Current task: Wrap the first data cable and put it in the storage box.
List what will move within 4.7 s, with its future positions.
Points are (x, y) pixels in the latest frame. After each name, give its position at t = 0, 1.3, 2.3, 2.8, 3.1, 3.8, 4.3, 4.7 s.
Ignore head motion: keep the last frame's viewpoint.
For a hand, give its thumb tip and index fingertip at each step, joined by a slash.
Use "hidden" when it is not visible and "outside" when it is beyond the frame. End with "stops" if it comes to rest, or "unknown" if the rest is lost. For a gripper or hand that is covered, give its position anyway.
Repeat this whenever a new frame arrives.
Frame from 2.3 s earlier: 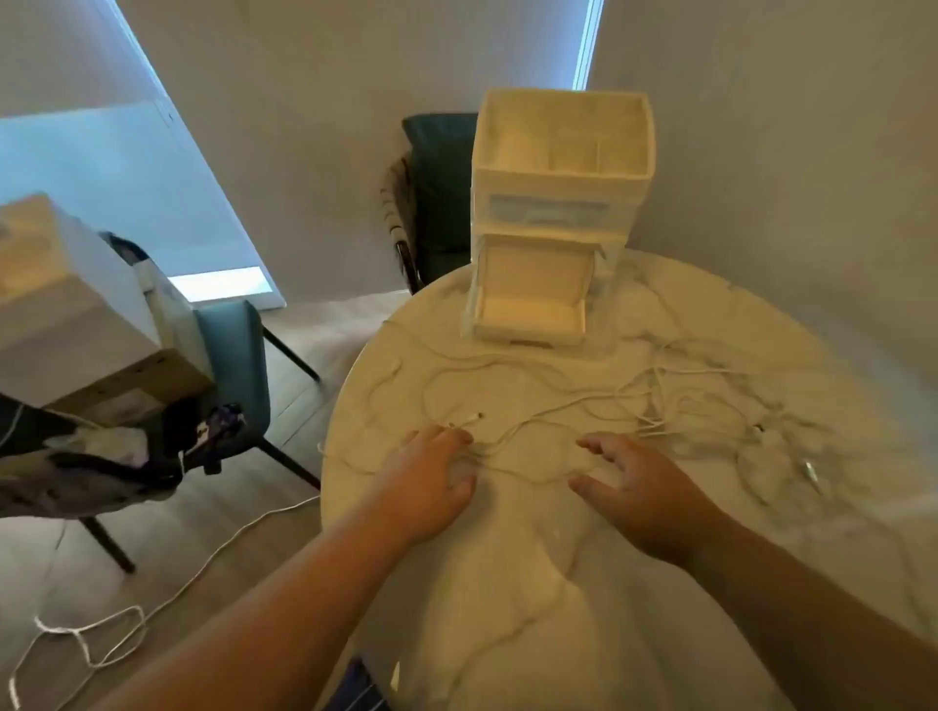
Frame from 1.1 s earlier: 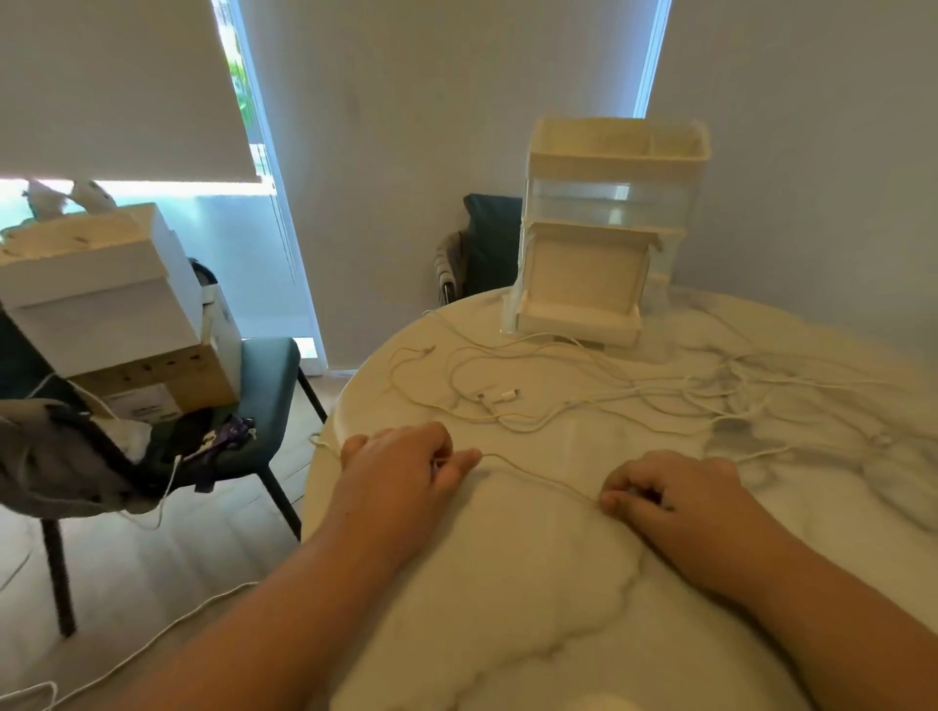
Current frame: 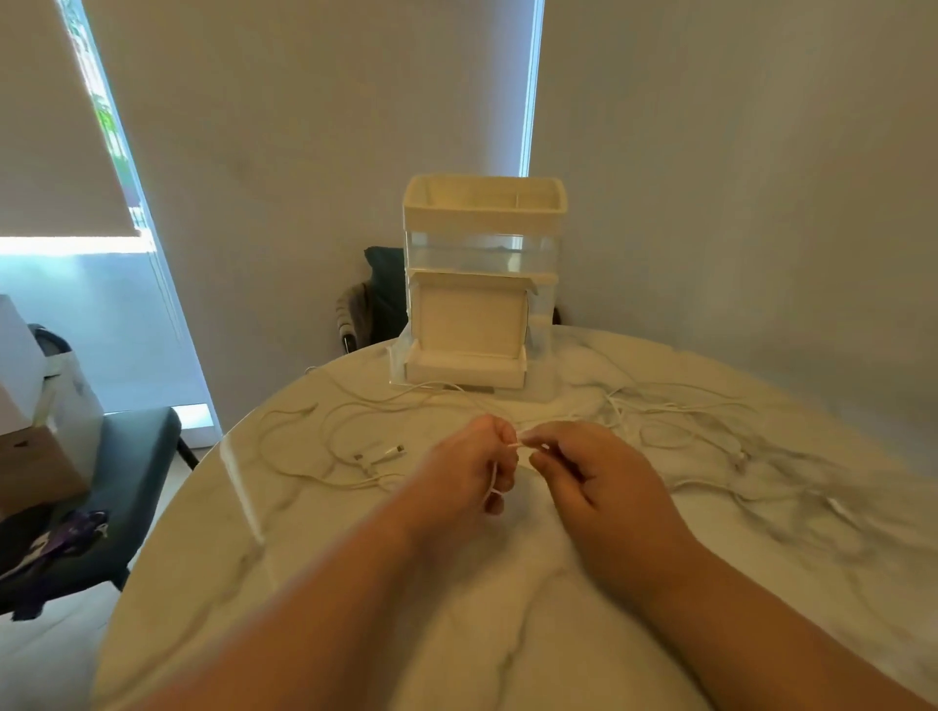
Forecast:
white USB data cable: (519, 444) (536, 428) (540, 414) (505, 410) (489, 451) (519, 417) (495, 451) (513, 410)
left hand: (511, 463)/(521, 450) (527, 445)/(532, 464) (512, 413)/(494, 441) (463, 371)/(467, 398) (474, 385)/(506, 407) (481, 385)/(487, 414) (481, 383)/(529, 385) (455, 378)/(448, 405)
right hand: (535, 455)/(514, 439) (562, 423)/(553, 433) (548, 430)/(537, 449) (502, 476)/(503, 461) (522, 467)/(518, 461) (520, 467)/(518, 462) (522, 464)/(516, 458) (518, 461)/(520, 449)

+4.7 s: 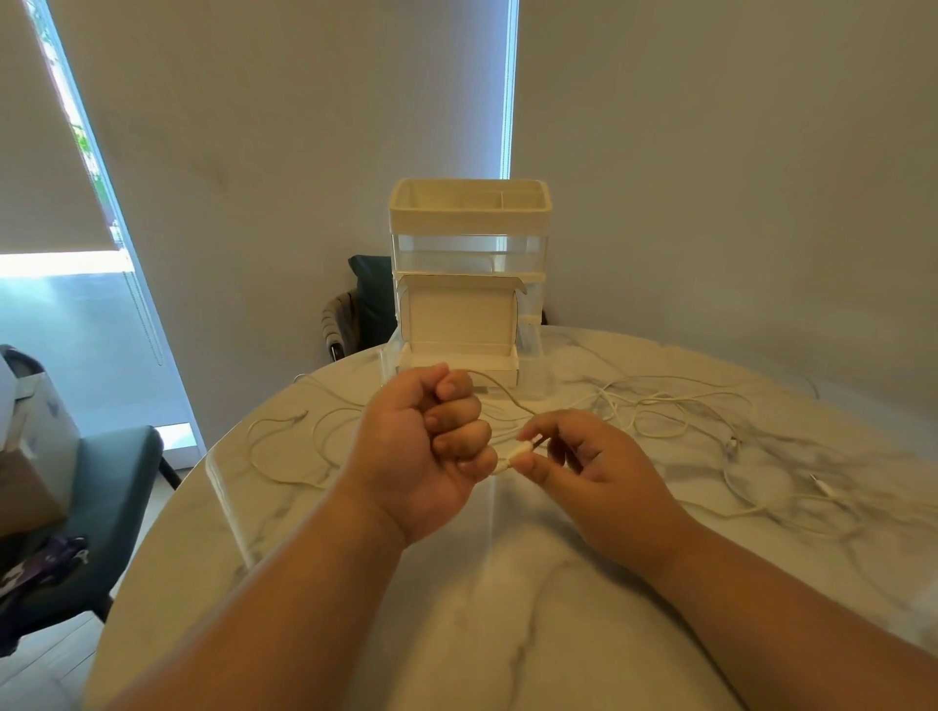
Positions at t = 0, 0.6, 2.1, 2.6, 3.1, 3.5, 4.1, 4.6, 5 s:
white USB data cable: (510, 400) (503, 454) (498, 442) (526, 438) (513, 454) (528, 431) (490, 421) (451, 435) (417, 449)
left hand: (451, 372)/(445, 398) (438, 360)/(427, 384) (493, 408)/(529, 387) (518, 441)/(535, 478) (518, 472)/(537, 482) (521, 450)/(532, 484) (449, 374)/(427, 413) (385, 373)/(362, 406) (356, 394)/(343, 405)
right hand: (516, 453)/(518, 441) (500, 485)/(466, 497) (503, 456)/(501, 472) (532, 448)/(536, 458) (535, 440)/(522, 444) (549, 416)/(537, 418) (519, 449)/(484, 426) (486, 493)/(461, 488) (473, 505)/(454, 503)

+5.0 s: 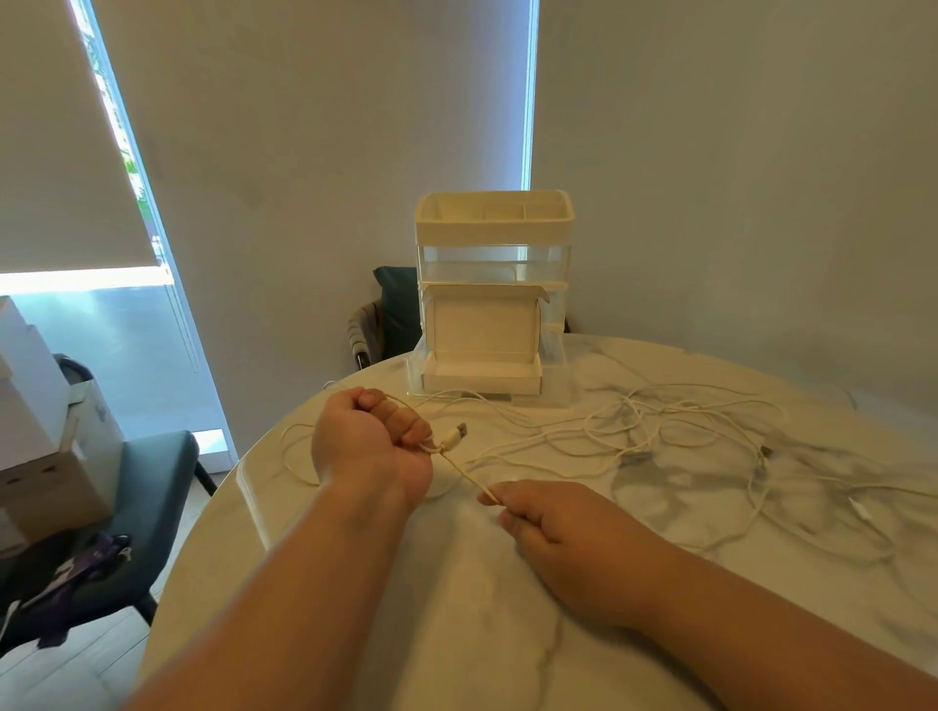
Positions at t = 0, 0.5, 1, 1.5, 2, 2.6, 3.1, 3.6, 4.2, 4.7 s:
white USB data cable: (444, 453) (468, 433) (528, 438) (513, 496) (511, 512) (531, 477) (527, 474) (535, 475) (514, 427) (479, 414)
left hand: (385, 399)/(373, 409) (465, 372)/(475, 357) (524, 457)/(545, 467) (546, 485)/(544, 501) (527, 509)/(557, 513) (522, 494)/(544, 506) (527, 503)/(553, 496) (528, 500)/(560, 498) (493, 395)/(472, 428) (431, 370)/(411, 404)
right hand: (499, 508)/(480, 507) (512, 475)/(506, 483) (526, 470)/(519, 477) (537, 455)/(527, 469) (529, 462)/(525, 469) (530, 484)/(512, 466) (550, 447)/(547, 458) (552, 448)/(552, 455) (588, 417)/(577, 435) (577, 431)/(560, 438)

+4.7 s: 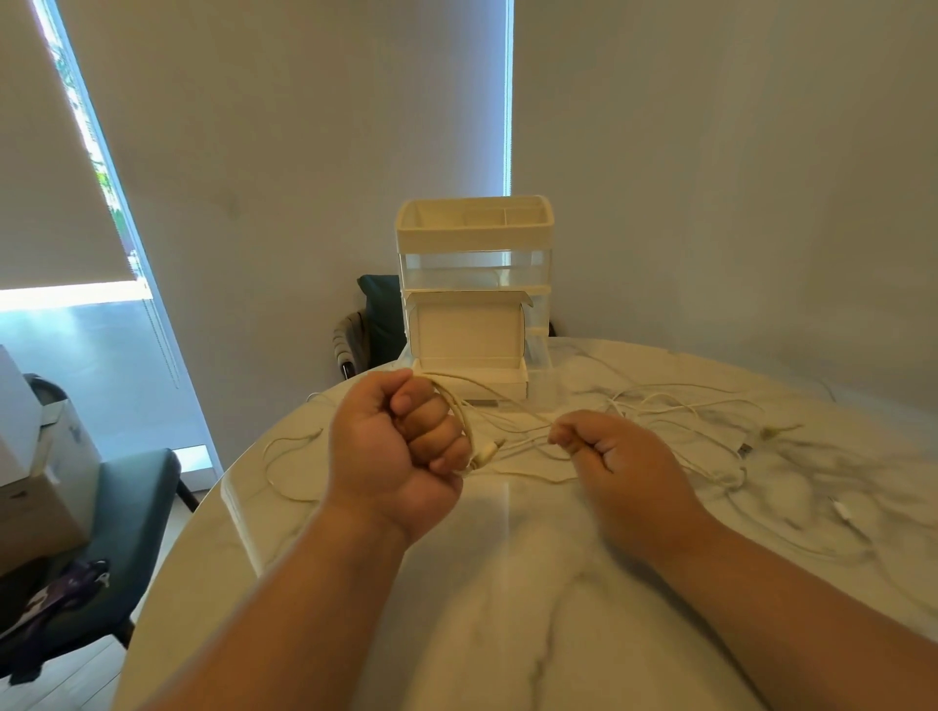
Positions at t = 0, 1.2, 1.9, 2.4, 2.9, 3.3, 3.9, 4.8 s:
white USB data cable: (463, 422) (434, 426) (434, 428) (495, 415) (524, 442) (518, 464) (518, 471) (508, 469)
left hand: (412, 380)/(392, 415) (410, 380)/(425, 360) (409, 384)/(426, 369) (496, 424)/(525, 407) (538, 465)/(543, 487) (519, 490)/(536, 508) (527, 493)/(558, 501) (524, 438)/(548, 470)
right hand: (563, 435)/(545, 443) (491, 488)/(517, 516) (496, 490)/(520, 515) (510, 474)/(509, 483) (534, 464)/(520, 482) (530, 467)/(528, 476) (549, 442)/(525, 441) (533, 462)/(521, 482)

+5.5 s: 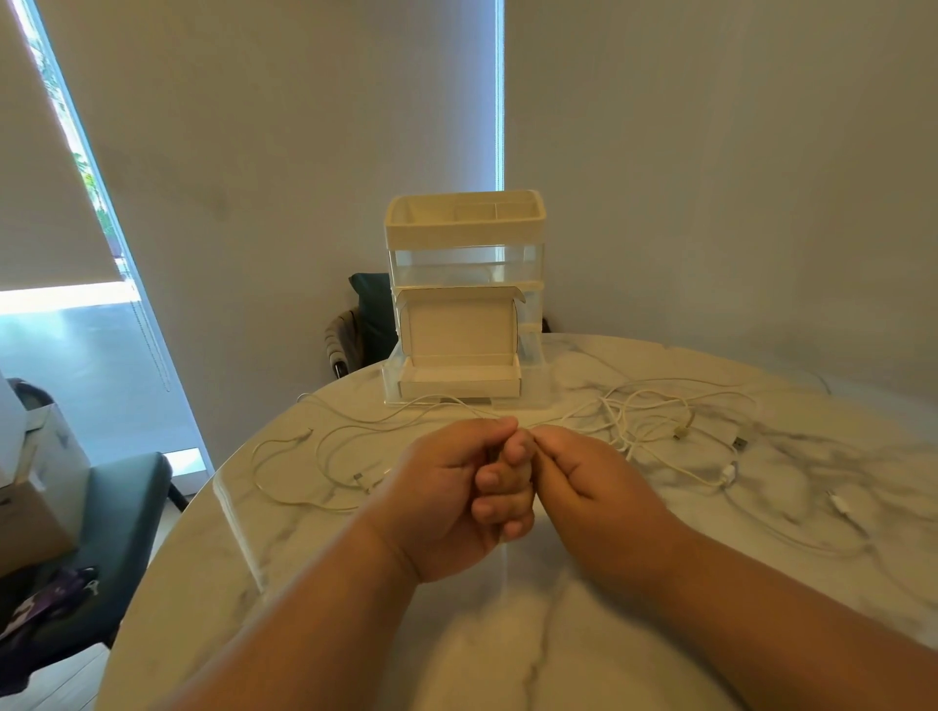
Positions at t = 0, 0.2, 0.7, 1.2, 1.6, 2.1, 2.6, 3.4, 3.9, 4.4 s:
white USB data cable: (525, 437) (498, 436) (461, 450) (437, 445) (437, 434) (447, 431) (448, 432) (449, 439) (454, 434) (443, 433)
left hand: (518, 421)/(516, 454) (468, 382)/(467, 402) (425, 387)/(428, 375) (393, 380)/(396, 381) (397, 376)/(413, 370) (405, 371)/(419, 370) (404, 373)/(410, 376) (403, 374)/(401, 380) (433, 383)/(461, 372) (417, 381)/(445, 372)
right hand: (523, 448)/(509, 476) (505, 466)/(498, 496) (478, 538)/(481, 547) (450, 583)/(423, 492) (444, 585)/(405, 486) (456, 541)/(441, 453) (452, 547)/(438, 440) (444, 572)/(441, 436) (467, 535)/(455, 477) (502, 499)/(487, 526)

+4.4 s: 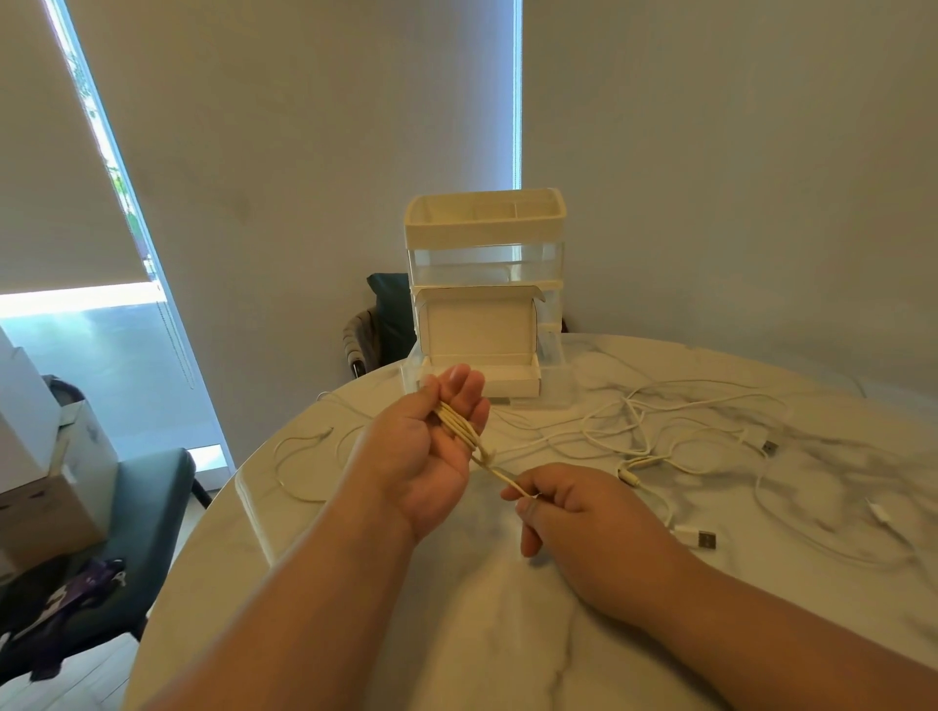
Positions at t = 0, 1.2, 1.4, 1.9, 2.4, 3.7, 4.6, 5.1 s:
white USB data cable: (465, 432) (467, 446) (455, 429) (451, 423) (488, 406) (510, 507) (497, 513) (487, 533)
left hand: (439, 380)/(467, 371) (429, 378)/(442, 366) (430, 373)/(457, 362) (419, 371)/(449, 362) (509, 408)/(531, 398) (534, 480)/(567, 525) (538, 483)/(551, 527) (534, 503)/(555, 534)
right hand: (524, 501)/(510, 527) (490, 528)/(461, 505) (515, 495)/(489, 488) (517, 498)/(495, 507) (508, 491)/(513, 513) (546, 441)/(538, 450) (548, 453)/(538, 460) (542, 461)/(535, 465)

